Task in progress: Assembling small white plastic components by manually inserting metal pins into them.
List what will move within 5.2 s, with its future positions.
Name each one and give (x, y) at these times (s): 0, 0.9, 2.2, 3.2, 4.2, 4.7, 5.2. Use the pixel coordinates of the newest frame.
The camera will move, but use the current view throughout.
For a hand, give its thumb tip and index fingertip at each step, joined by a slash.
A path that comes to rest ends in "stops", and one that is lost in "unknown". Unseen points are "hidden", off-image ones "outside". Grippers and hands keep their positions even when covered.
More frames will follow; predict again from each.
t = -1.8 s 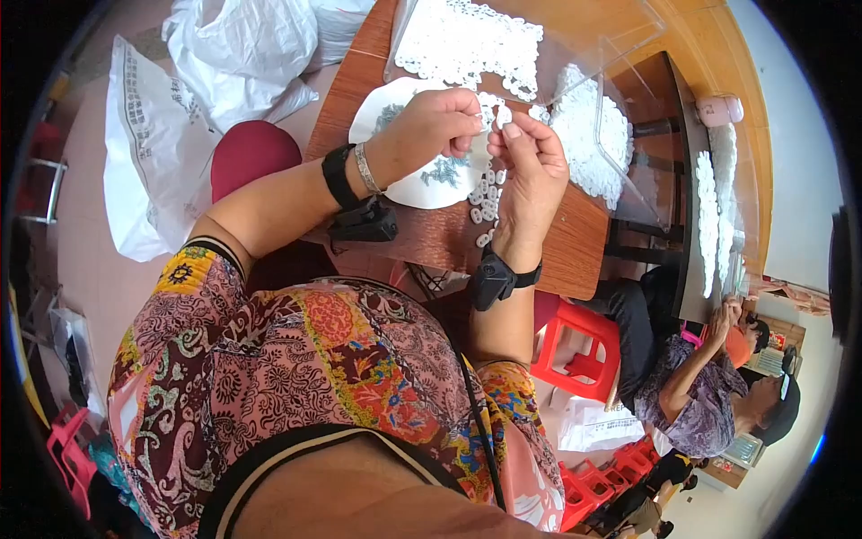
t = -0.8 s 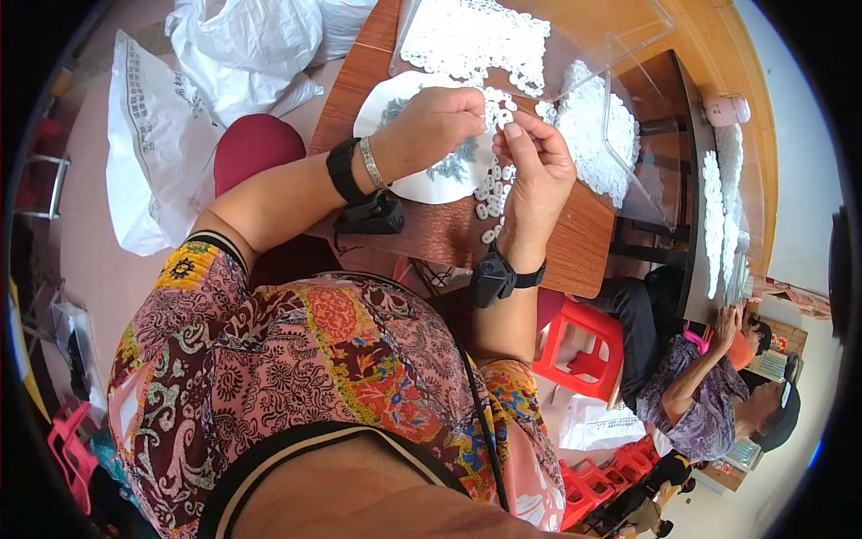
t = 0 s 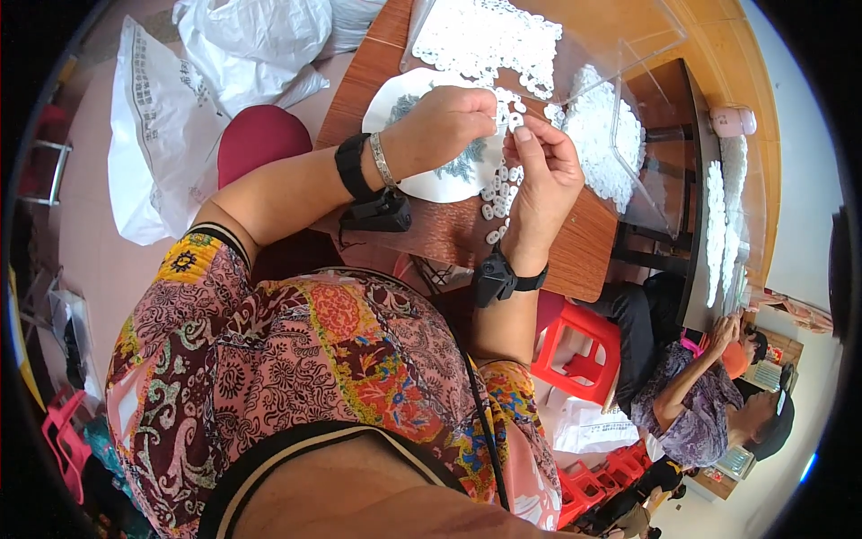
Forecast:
white oval plastic cap: (515, 121) (507, 123) (497, 128) (499, 134) (503, 134) (500, 138) (560, 143)
right hand: (523, 131)/(526, 124) (514, 134)/(519, 126) (488, 132)/(497, 116) (492, 138)/(505, 119) (489, 142)/(510, 130) (490, 142)/(505, 136) (561, 152)/(560, 148)

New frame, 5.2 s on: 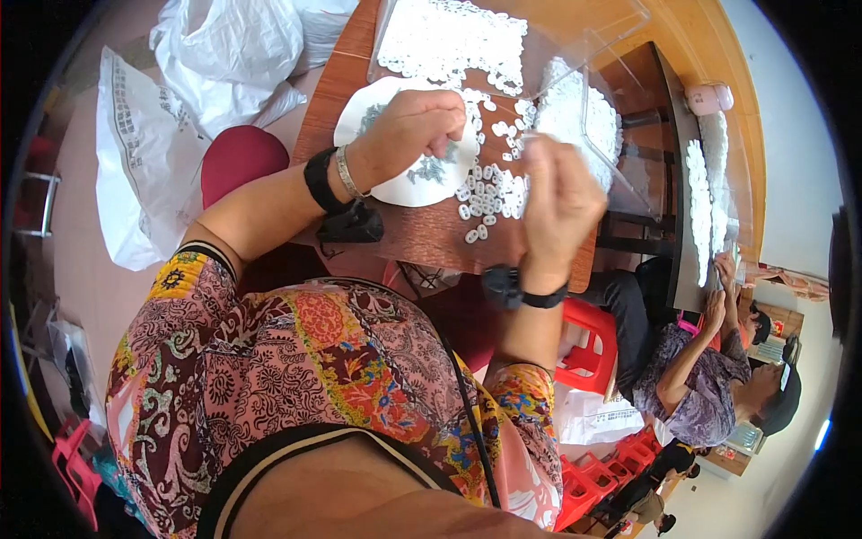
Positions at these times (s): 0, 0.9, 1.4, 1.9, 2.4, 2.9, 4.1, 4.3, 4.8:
white oval plastic cap: (529, 137) (604, 207) (537, 196) (532, 186) hidden hidden hidden hidden hidden
small white plastic insert: hidden hidden hidden hidden hidden hidden (502, 186) (502, 187) (520, 178)
left hand: (456, 117)/(451, 137) (599, 195)/(575, 203) (531, 189)/(521, 189) (528, 175)/(519, 181) (408, 132)/(410, 147) (368, 153)/(371, 170) (381, 169)/(380, 186) (385, 170)/(384, 186) (396, 173)/(395, 187)
right hand: (531, 146)/(530, 143) (598, 211)/(618, 211) (517, 208)/(549, 188) (520, 195)/(543, 182) (626, 172)/(629, 166) (508, 218)/(511, 213) (508, 191)/(511, 186) (508, 194)/(511, 191) (527, 180)/(524, 171)

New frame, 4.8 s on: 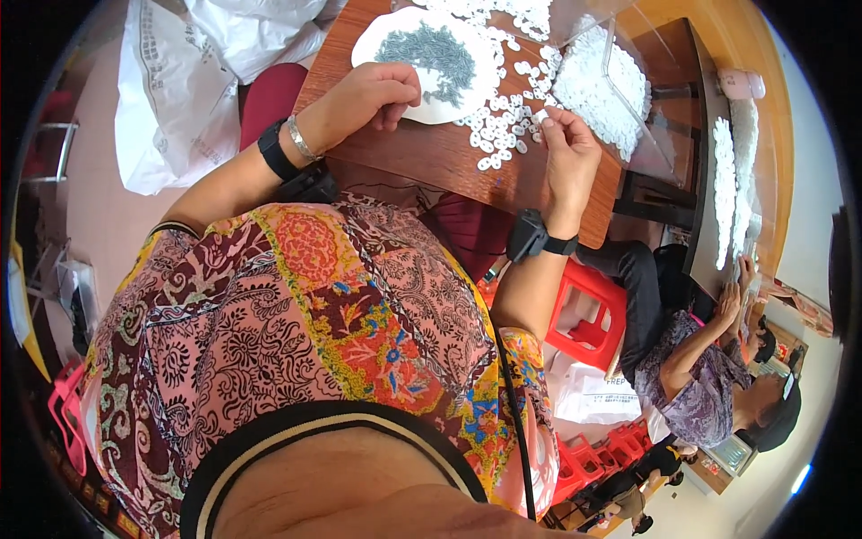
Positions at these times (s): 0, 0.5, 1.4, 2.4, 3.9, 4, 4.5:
small white plastic insert: (541, 117) (478, 103) (440, 112) (395, 85) (463, 96) stops
left hand: (412, 92)/(410, 107) (467, 107)/(463, 117) (436, 112)/(433, 127) (396, 89)/(389, 104) (463, 101)/(457, 115) stops
right hand: (548, 120)/(545, 111) (484, 114)/(486, 98) (445, 125)/(445, 108) (453, 76)/(456, 79) (482, 93)/(477, 98) stops

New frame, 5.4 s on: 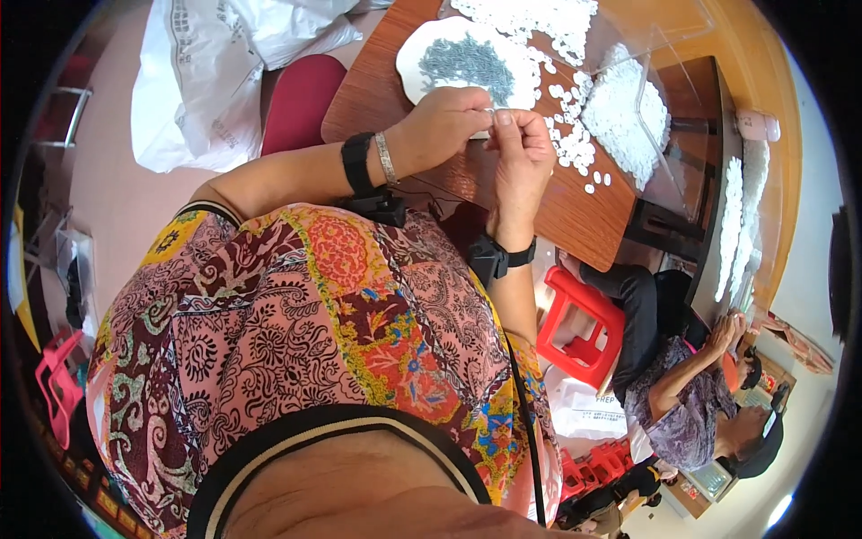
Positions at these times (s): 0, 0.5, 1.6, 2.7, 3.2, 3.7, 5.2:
small white plastic insert: (490, 115) (479, 93) (490, 53) (471, 27) (465, 28) (461, 31) hidden
white oval plastic cap: (607, 179) (607, 179) (517, 62) (505, 24) (491, 28) (475, 32) (458, 64)
left hand: (495, 120)/(482, 131) (474, 96)/(465, 112) (485, 51)/(488, 72) (461, 28)/(462, 44) (460, 35)/(458, 51) (459, 45)/(457, 61) (442, 47)/(443, 72)
right hand: (503, 112)/(499, 119) (621, 171)/(617, 170) (524, 72)/(526, 53) (511, 33)/(508, 13) (499, 38)/(493, 23) (482, 52)/(481, 33) (443, 72)/(454, 51)

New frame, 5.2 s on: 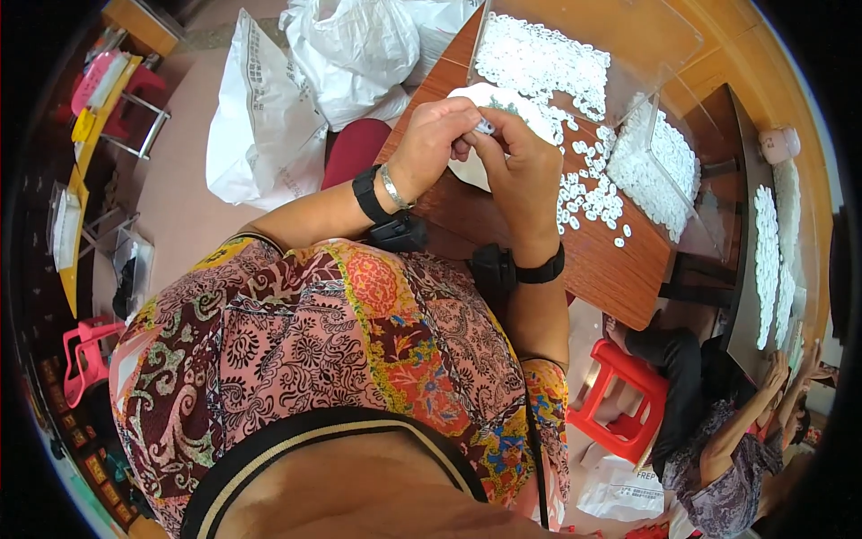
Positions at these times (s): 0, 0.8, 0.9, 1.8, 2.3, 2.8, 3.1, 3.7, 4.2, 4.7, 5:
small white plastic insert: hidden hidden hidden hidden (595, 176) (500, 190) (492, 182) (448, 140) (485, 144) (503, 134) (503, 134)
left hand: (472, 113)/(476, 135) (473, 111)/(477, 135) (474, 114)/(475, 139) (467, 127)/(465, 152) (468, 136)/(463, 160) (498, 183)/(489, 202) (490, 182)/(481, 196) (446, 143)/(439, 159) (483, 153)/(471, 167) (502, 139)/(495, 152) (501, 139)/(497, 151)
right hand: (474, 135)/(482, 116) (474, 136)/(489, 118) (477, 141)/(490, 123) (593, 192)/(594, 188) (598, 179)/(599, 180) (510, 199)/(511, 190) (498, 194)/(501, 181) (504, 141)/(504, 136) (531, 139)/(528, 145) (540, 131)/(532, 146) (536, 129)/(529, 138)

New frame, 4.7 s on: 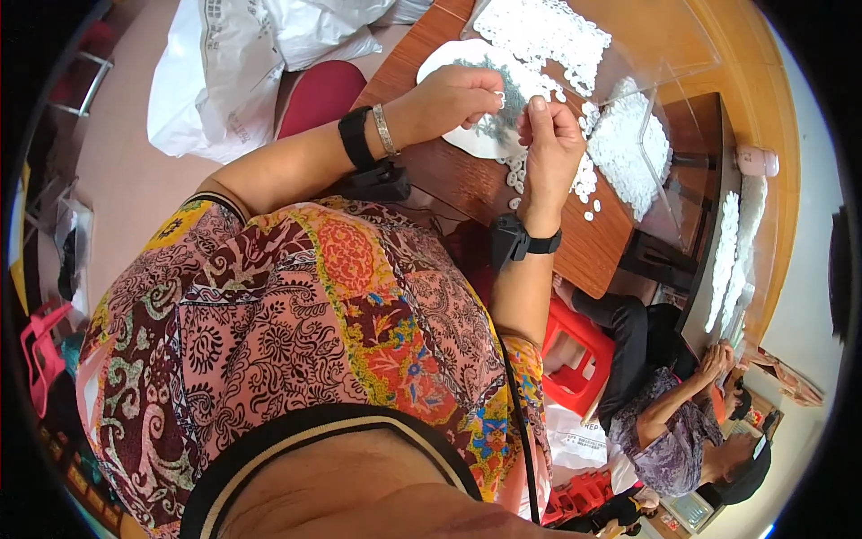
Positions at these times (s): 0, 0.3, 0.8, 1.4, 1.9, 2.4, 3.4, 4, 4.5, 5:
small white plastic insert: (500, 98) (500, 98) (504, 108) (496, 114) (484, 108) (498, 127) (523, 128) (516, 144) (509, 131) (507, 131)
white oval plastic cap: (597, 205) (597, 205) (597, 205) (597, 205) (597, 205) (600, 197) (536, 132) (523, 143) stops
small metal pin: (533, 100) (529, 99) (511, 108) (500, 114) hidden hidden hidden hidden hidden hidden
left hand: (498, 103)/(487, 115) (499, 104)/(490, 114) (502, 111)/(488, 119) (498, 124)/(482, 121) (486, 114)/(472, 128) (497, 126)/(480, 140) (522, 127)/(519, 144) (514, 142)/(502, 159) (508, 132)/(496, 146) (505, 134)/(492, 147)
right hand: (538, 101)/(526, 114) (536, 99)/(525, 106) (518, 110)/(511, 113) (506, 118)/(502, 125) (610, 191)/(608, 187) (599, 194)/(600, 194) (541, 141)/(542, 126) (526, 147)/(523, 133) (533, 145)/(533, 131) (532, 143)/(532, 130)

